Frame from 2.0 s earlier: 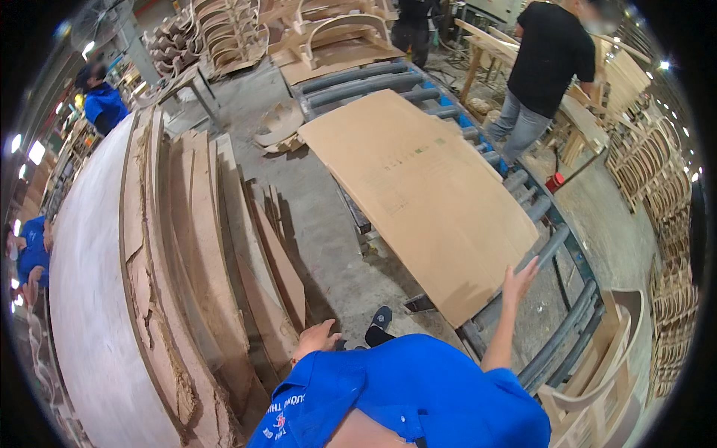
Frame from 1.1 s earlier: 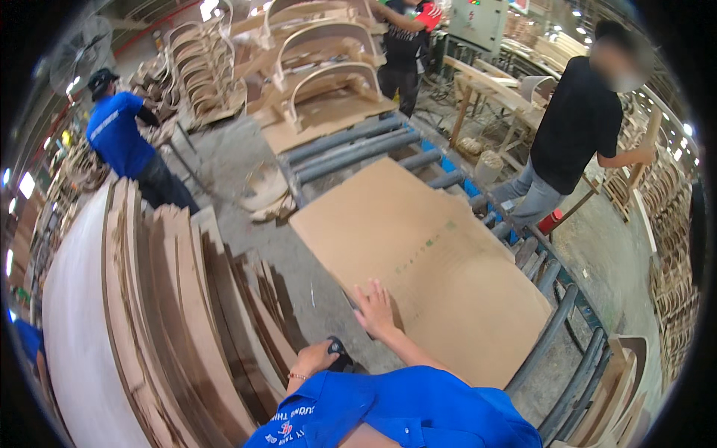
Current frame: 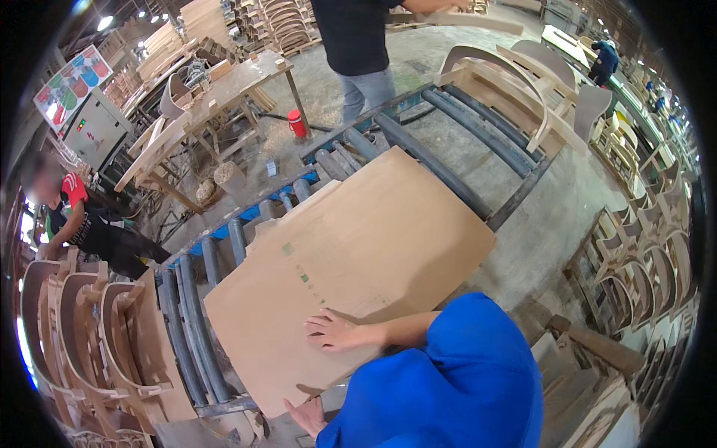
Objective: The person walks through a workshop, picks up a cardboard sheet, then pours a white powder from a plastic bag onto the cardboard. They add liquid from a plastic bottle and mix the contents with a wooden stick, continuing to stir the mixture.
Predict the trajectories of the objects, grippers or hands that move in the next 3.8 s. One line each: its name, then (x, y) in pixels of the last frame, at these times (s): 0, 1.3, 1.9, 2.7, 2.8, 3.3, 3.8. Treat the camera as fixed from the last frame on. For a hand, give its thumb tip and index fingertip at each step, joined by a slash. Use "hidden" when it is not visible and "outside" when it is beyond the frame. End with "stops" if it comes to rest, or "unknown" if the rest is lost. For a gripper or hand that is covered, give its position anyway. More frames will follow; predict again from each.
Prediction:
large flat cardboard sheet: (342, 269) (278, 271) stops
left hand: (279, 399)/(297, 386) (296, 414)/(292, 406) outside outside outside unknown
right hand: (319, 351)/(305, 340) (322, 393)/(320, 393) (285, 424)/(283, 424) (211, 433)/(213, 433) (205, 436)/(206, 435) unknown

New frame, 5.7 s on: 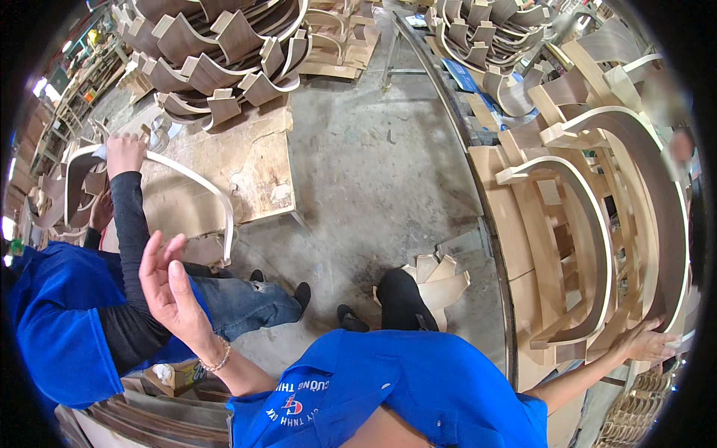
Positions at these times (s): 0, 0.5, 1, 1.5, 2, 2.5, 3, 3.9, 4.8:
left hand: (174, 262)/(155, 235) (234, 179)/(223, 160) (387, 54)/(383, 45) (410, 21)/(410, 19) outside outside outside (262, 59)/(260, 62) (259, 74)/(257, 77)

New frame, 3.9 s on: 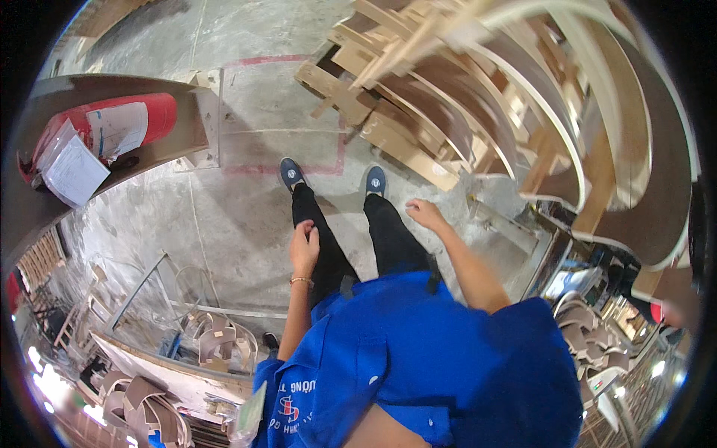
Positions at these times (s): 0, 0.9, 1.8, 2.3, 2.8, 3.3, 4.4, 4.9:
creased brown cardboard piece: (410, 150) (417, 176) (265, 124) (222, 77) outside hidden hidden hidden
left hand: (314, 228)/(309, 221) (303, 236)/(296, 228) (203, 185)/(227, 172) (104, 101)/(133, 70) outside unknown
right hand: (406, 211)/(406, 202) (386, 198)/(388, 200) (314, 185)/(321, 153) (376, 150)/(381, 137) (251, 48)/outside unknown

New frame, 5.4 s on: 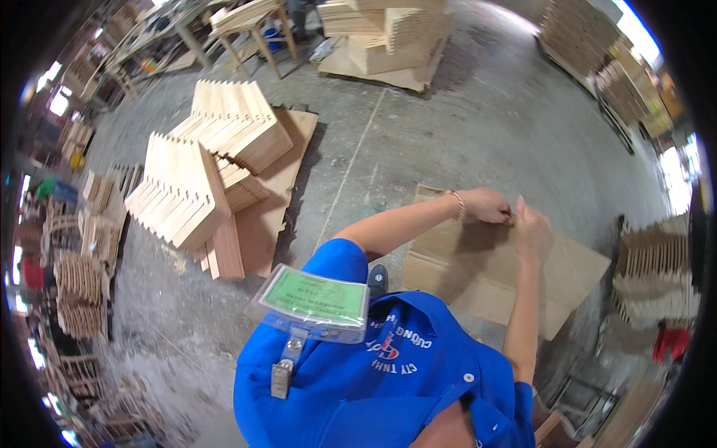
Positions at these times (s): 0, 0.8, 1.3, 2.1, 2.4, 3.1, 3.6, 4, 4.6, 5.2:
creased brown cardboard piece: (504, 267) (514, 164) (518, 108) (514, 48) (523, 63) (509, 21) (511, 37) (553, 88) hidden hidden
small cardboard piece with white print: hidden hidden (476, 132) (445, 99) (449, 89) (430, 65) (424, 65) (280, 116) hidden hidden
left hand: (510, 224)/(501, 220) (505, 134)/(506, 134) (484, 122)/(481, 122) (470, 72)/(445, 80) (481, 66)/(459, 68) (464, 56)/(445, 44) (467, 60)/(455, 60) (252, 109)/(261, 119) (473, 159)/(474, 165) outside
right hand: (520, 202)/(524, 220) (498, 99)/(503, 112) (471, 63)/(477, 78) outside/(455, 14) (461, 3)/(467, 15) outside outside (573, 68)/(574, 75) (544, 240)/(546, 249) (569, 153)/(566, 165)

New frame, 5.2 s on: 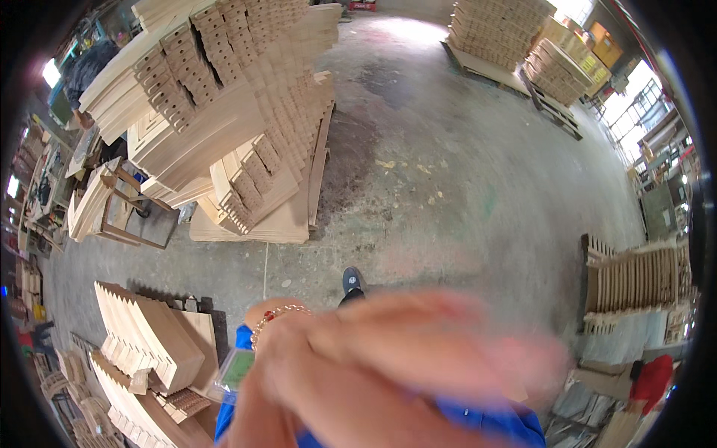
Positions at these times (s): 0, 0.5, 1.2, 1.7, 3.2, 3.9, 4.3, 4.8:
creased brown cardboard piece: hidden hidden hidden hidden outside outside outside (207, 0)
left hand: outside/(468, 429) outside outside outside outside/(265, 1) outside outside/(230, 1) (211, 1)/(210, 4)
right hand: (507, 335)/(502, 347) (511, 254)/(508, 266) (495, 102)/(497, 111) (448, 60)/(451, 67) outside (304, 9)/(305, 11) outside outside

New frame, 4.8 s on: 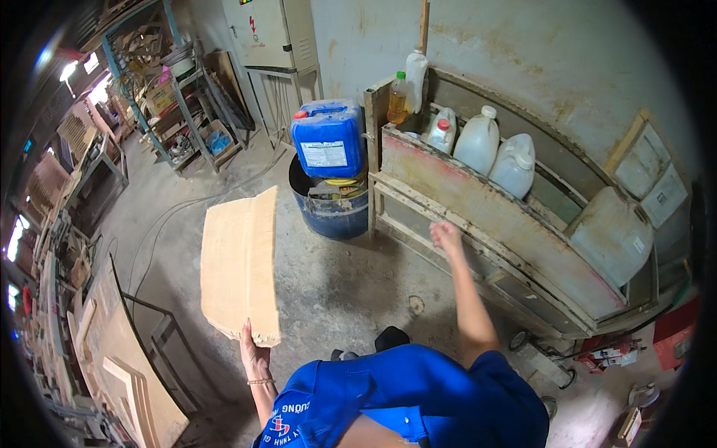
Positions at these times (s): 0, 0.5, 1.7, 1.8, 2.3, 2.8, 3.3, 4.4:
creased brown cardboard piece: (241, 267) (232, 257) (196, 179) (195, 178) (171, 191) (173, 177) (180, 172) (181, 225)
white plastic bottle with wooden stick: (416, 81) (416, 81) (336, 47) (325, 46) (238, 72) (225, 97) (212, 123) (189, 190)
left hand: (246, 323)/(249, 314) (237, 280)/(248, 282) (196, 187)/(198, 191) (194, 187)/(196, 190) (172, 194)/(175, 194) (172, 178)/(173, 178) (184, 168)/(186, 171) (189, 223)/(191, 222)
right hand: (434, 222)/(432, 226) (421, 96)/(436, 90) (355, 42)/(377, 41) (343, 46)/(363, 44) (251, 80)/(258, 73) (234, 108)/(242, 100) (222, 132)/(225, 129) (195, 193)/(189, 189)

